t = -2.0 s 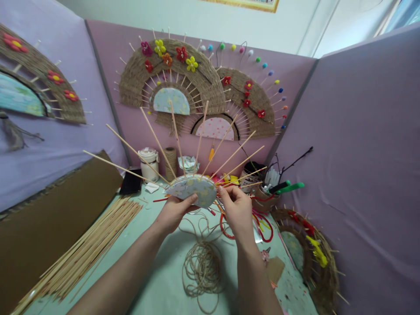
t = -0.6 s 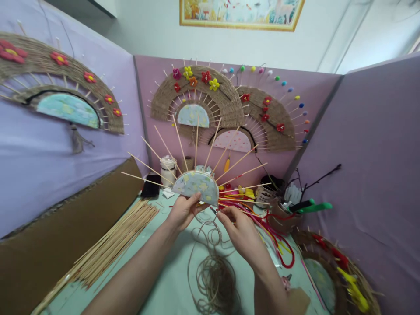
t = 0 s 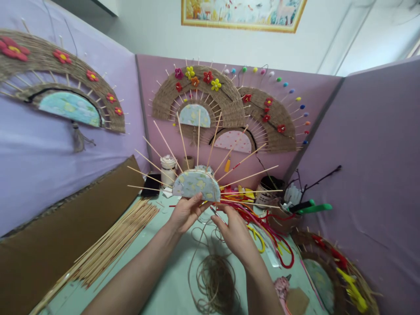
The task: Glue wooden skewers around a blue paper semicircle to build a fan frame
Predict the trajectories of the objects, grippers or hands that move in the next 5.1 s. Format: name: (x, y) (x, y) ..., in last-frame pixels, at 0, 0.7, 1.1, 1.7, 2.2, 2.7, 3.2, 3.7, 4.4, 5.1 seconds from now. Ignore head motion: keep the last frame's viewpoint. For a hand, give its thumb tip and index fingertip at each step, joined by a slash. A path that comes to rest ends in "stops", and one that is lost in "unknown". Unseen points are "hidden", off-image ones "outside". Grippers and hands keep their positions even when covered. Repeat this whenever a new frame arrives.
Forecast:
blue paper semicircle fan frame with skewers: (196, 184) (196, 183) (197, 180) (200, 181) (195, 180) (199, 189) (202, 192) stops
pink hot glue gun: (282, 290) (282, 290) (282, 290) (282, 305) (291, 261) (258, 222) (256, 217) stops
left hand: (203, 192)/(201, 180) (202, 190)/(200, 183) (201, 188)/(203, 183) (202, 189)/(204, 186) (199, 187)/(200, 185) (202, 197)/(201, 193) (204, 200)/(205, 198) stops
right hand: (215, 215)/(215, 207) (213, 225)/(213, 221) (276, 281)/(273, 260) outside/(286, 304) (286, 269)/(275, 269) (255, 233)/(237, 233) (259, 222)/(242, 230) (258, 222)/(244, 234) stops

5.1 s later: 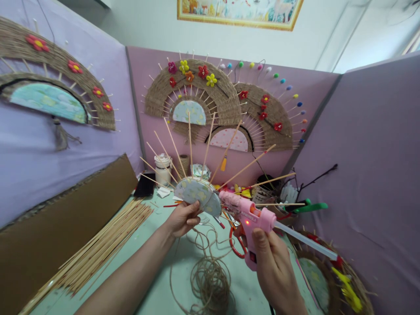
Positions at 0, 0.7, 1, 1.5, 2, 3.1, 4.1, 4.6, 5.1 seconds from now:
blue paper semicircle fan frame with skewers: (198, 194) (195, 191) (194, 190) (192, 188) (191, 187) (188, 184) stops
pink hot glue gun: (251, 218) (251, 219) (250, 218) (249, 218) (248, 218) (245, 219) stops
left hand: (200, 201)/(200, 199) (197, 199)/(196, 197) (195, 198)/(196, 196) (194, 196)/(195, 189) (193, 194)/(191, 192) (191, 190)/(192, 183) stops
right hand: (254, 225)/(240, 237) (254, 225)/(239, 238) (255, 225)/(240, 237) (253, 224)/(240, 238) (252, 224)/(239, 240) (249, 225)/(239, 243) (243, 227)/(239, 247) (246, 226)/(238, 242) (245, 226)/(238, 244)

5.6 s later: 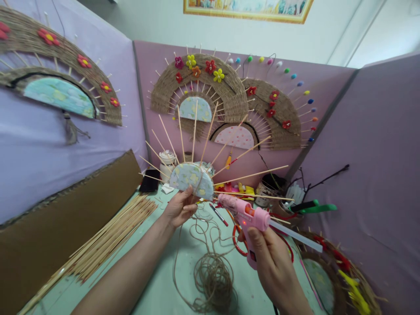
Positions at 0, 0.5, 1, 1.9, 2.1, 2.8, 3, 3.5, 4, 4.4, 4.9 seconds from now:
pink hot glue gun: (247, 218) (245, 218) (244, 219) (258, 267) (279, 298) (289, 309) (293, 313) stops
left hand: (193, 186)/(196, 178) (193, 185)/(195, 178) (192, 185)/(194, 176) (190, 179)/(194, 175) (189, 178)/(195, 171) (197, 184)/(191, 168) (198, 188)/(194, 170) (203, 189)/(200, 175) (203, 188)/(200, 175) (201, 186)/(198, 175) (199, 184)/(195, 176)
right hand: (249, 225)/(243, 243) (247, 226)/(241, 243) (246, 226)/(239, 243) (253, 271)/(251, 270) (279, 304)/(281, 299) (238, 247)/(240, 230) (197, 208)/(198, 202) (247, 198)/(244, 195) (240, 202)/(235, 203) (233, 205)/(227, 203) (231, 205)/(224, 195)

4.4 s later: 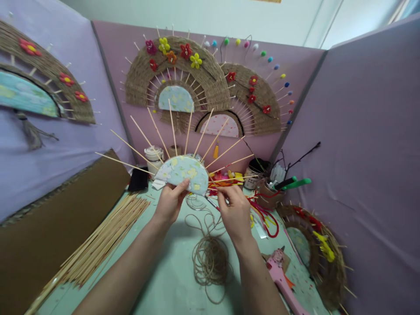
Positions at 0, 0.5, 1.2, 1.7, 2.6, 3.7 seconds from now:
blue paper semicircle fan frame with skewers: (182, 173) (179, 172) (179, 173) (178, 172) (177, 172) (168, 167)
left hand: (189, 178)/(185, 168) (186, 176)/(182, 169) (186, 176)/(182, 169) (186, 175)/(181, 168) (185, 175)/(180, 168) (175, 172)/(170, 164)
right hand: (221, 192)/(216, 191) (219, 192)/(212, 183) (217, 196)/(207, 181) (214, 196)/(205, 183) (208, 197)/(201, 187) (220, 194)/(220, 196)

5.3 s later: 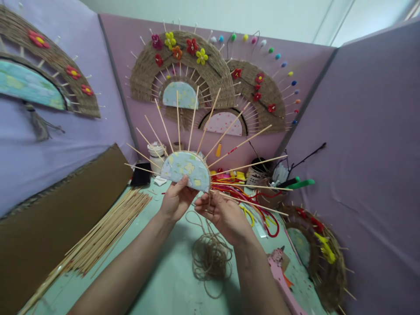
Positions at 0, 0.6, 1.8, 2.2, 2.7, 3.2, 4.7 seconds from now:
blue paper semicircle fan frame with skewers: (186, 169) (187, 170) (193, 178) (194, 179) (195, 180) (194, 177) (194, 171)
right hand: (214, 190)/(203, 198) (210, 187)/(210, 203) (201, 194)/(212, 172) (199, 195)/(213, 172) (200, 193)/(214, 174) (230, 189)/(237, 181) (198, 202)/(205, 178)

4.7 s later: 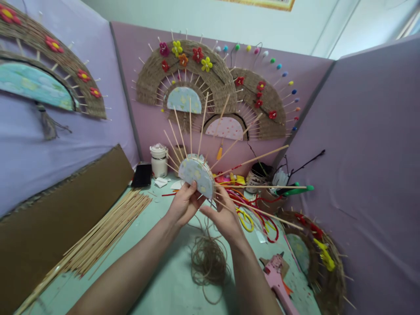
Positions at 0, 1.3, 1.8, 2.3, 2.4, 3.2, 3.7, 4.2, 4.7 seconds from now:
blue paper semicircle fan frame with skewers: (196, 174) (208, 187) (209, 186) (206, 187) (203, 187) (197, 187) (200, 190) (195, 191) (195, 192)
loose bundle of jute twine: (209, 259) (209, 259) (209, 259) (209, 259) (209, 259) (211, 283) (207, 279) (206, 281) (208, 268)
left hand: (198, 180)/(199, 176) (205, 198)/(207, 170) (209, 200)/(207, 171) (206, 195)/(209, 176) (207, 195)/(206, 174) (200, 197)/(201, 177) (199, 199)/(201, 183) (190, 203)/(197, 193) (194, 202)/(207, 196)
right hand: (200, 205)/(207, 181) (211, 191)/(213, 186) (213, 190)/(215, 185) (205, 200)/(208, 185) (199, 207)/(204, 188) (208, 222)/(208, 225) (214, 214)/(212, 212) (203, 228)/(202, 230) (227, 224)/(225, 225)

